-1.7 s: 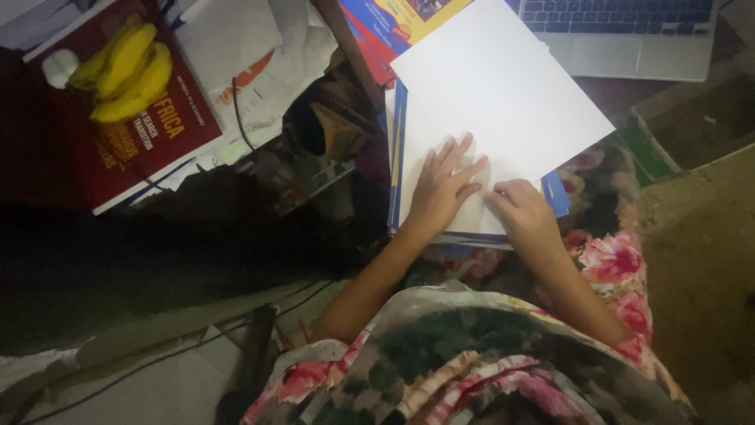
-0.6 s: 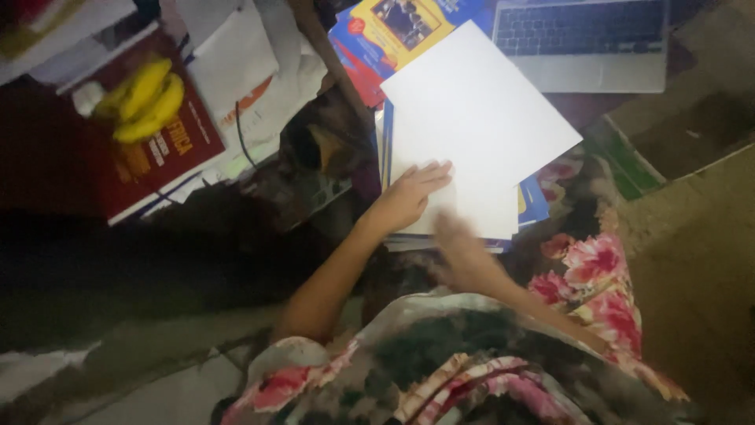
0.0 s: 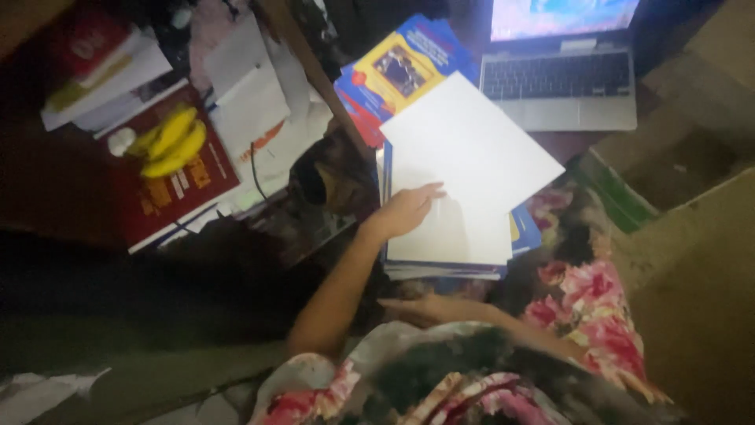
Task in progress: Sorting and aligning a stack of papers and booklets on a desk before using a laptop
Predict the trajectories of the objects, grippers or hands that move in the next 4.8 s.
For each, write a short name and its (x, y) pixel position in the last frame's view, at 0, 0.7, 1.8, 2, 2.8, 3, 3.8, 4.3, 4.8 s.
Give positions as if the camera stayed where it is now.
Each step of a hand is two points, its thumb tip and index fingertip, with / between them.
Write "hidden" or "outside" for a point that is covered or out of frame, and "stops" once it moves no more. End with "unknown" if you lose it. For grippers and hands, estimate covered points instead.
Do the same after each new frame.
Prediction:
blue and yellow booklet cover with white reverse: (470, 153) (473, 154) (485, 199) (487, 145) (396, 88) stops
left hand: (427, 199)/(445, 186) (445, 222)/(426, 180) (397, 183)/(397, 179) (397, 160)/(396, 157) (400, 88)/(360, 99) (496, 105)/(489, 76) (520, 107)/(524, 95) (514, 116)/(523, 102) (516, 104)/(522, 93)
right hand: (420, 271)/(430, 245) (520, 187)/(538, 179) (564, 245)/(539, 248) (595, 229)/(612, 206) (595, 192)/(611, 175) (557, 122)/(556, 119) (530, 120)/(543, 107) (531, 120)/(544, 101) (608, 111)/(635, 96)

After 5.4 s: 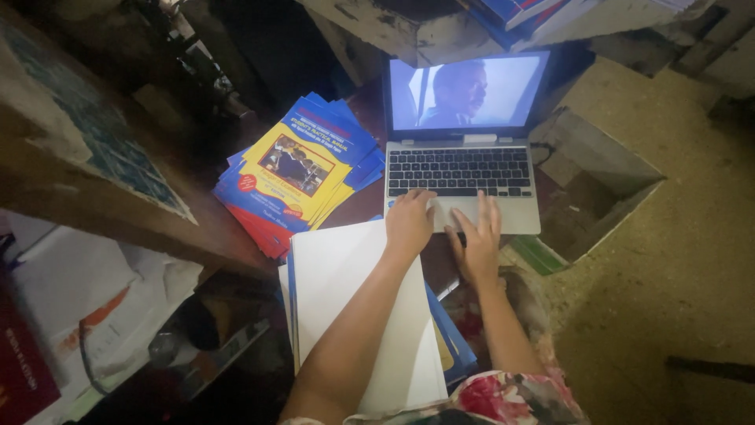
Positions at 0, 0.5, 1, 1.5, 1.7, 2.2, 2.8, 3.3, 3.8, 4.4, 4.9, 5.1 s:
left hand: (432, 211)/(434, 197) (433, 211)/(435, 198) (433, 212)/(435, 199) (433, 212)/(436, 199) (433, 212)/(436, 199) (434, 212)/(435, 199) (433, 213)/(435, 200) (432, 213)/(435, 200) (432, 213)/(435, 200) (433, 212)/(435, 199) (415, 195)/(391, 188) (414, 194)/(388, 182)
right hand: (446, 226)/(454, 211) (454, 223)/(459, 219) (450, 224)/(454, 216) (445, 227)/(448, 217) (443, 228)/(446, 218) (442, 229)/(445, 217) (439, 231)/(442, 216) (439, 232)/(440, 218) (441, 231)/(443, 217) (445, 228)/(449, 213) (524, 219)/(539, 209) (524, 219)/(541, 208)

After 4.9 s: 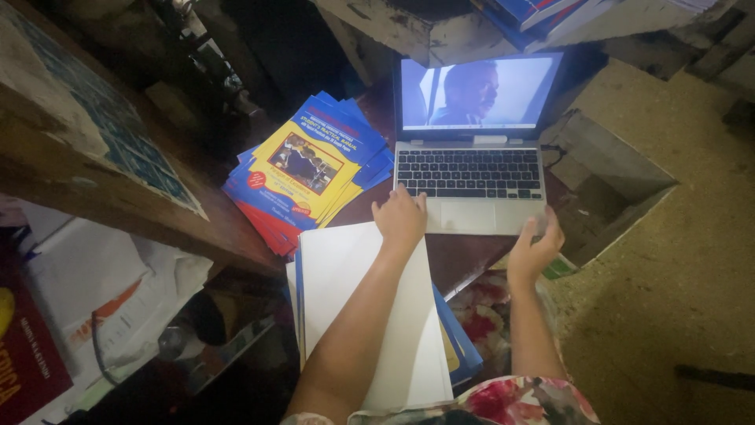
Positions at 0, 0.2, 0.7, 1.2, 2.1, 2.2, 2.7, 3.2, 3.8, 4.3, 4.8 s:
left hand: (423, 195)/(399, 187) (423, 194)/(396, 182) (419, 195)/(399, 190) (422, 191)/(407, 181) (424, 191)/(408, 182) (424, 191)/(409, 182) (423, 191)/(407, 180) (426, 205)/(427, 186) (428, 205)/(424, 183) (433, 210)/(428, 188) (434, 211)/(425, 176)
right hand: (533, 221)/(549, 211) (533, 220)/(551, 210) (523, 218)/(547, 209) (451, 226)/(460, 212) (457, 224)/(465, 216) (457, 224)/(466, 215) (457, 224)/(466, 214) (452, 205)/(455, 189) (489, 204)/(493, 187) (504, 184)/(506, 161) (477, 190)/(473, 173)

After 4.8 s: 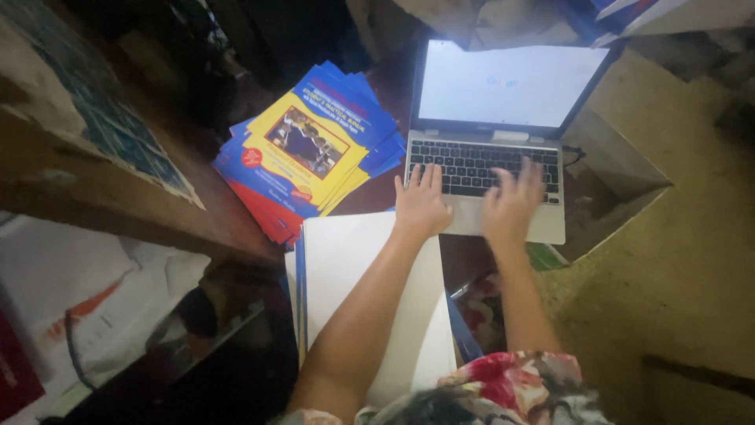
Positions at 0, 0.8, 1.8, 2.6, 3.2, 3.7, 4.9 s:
left hand: (446, 208)/(438, 169) (443, 204)/(443, 169) (439, 205)/(441, 171) (456, 199)/(467, 178) (457, 201)/(458, 158) (436, 196)/(433, 161) (472, 208)/(457, 163)
right hand: (493, 190)/(491, 172) (463, 192)/(460, 173) (480, 189)/(474, 168) (510, 206)/(502, 190) (486, 198)/(480, 174) (486, 194)/(479, 176) (505, 209)/(497, 190)

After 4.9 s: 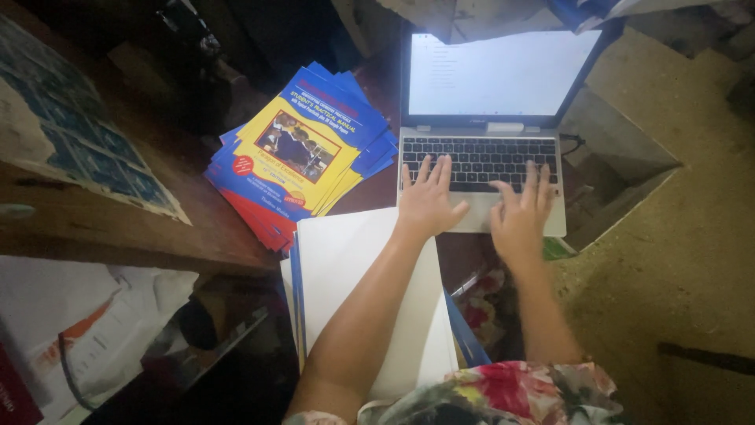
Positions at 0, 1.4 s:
left hand: (467, 206)/(449, 160) (455, 196)/(441, 159)
right hand: (502, 203)/(493, 185) (508, 175)/(506, 156)

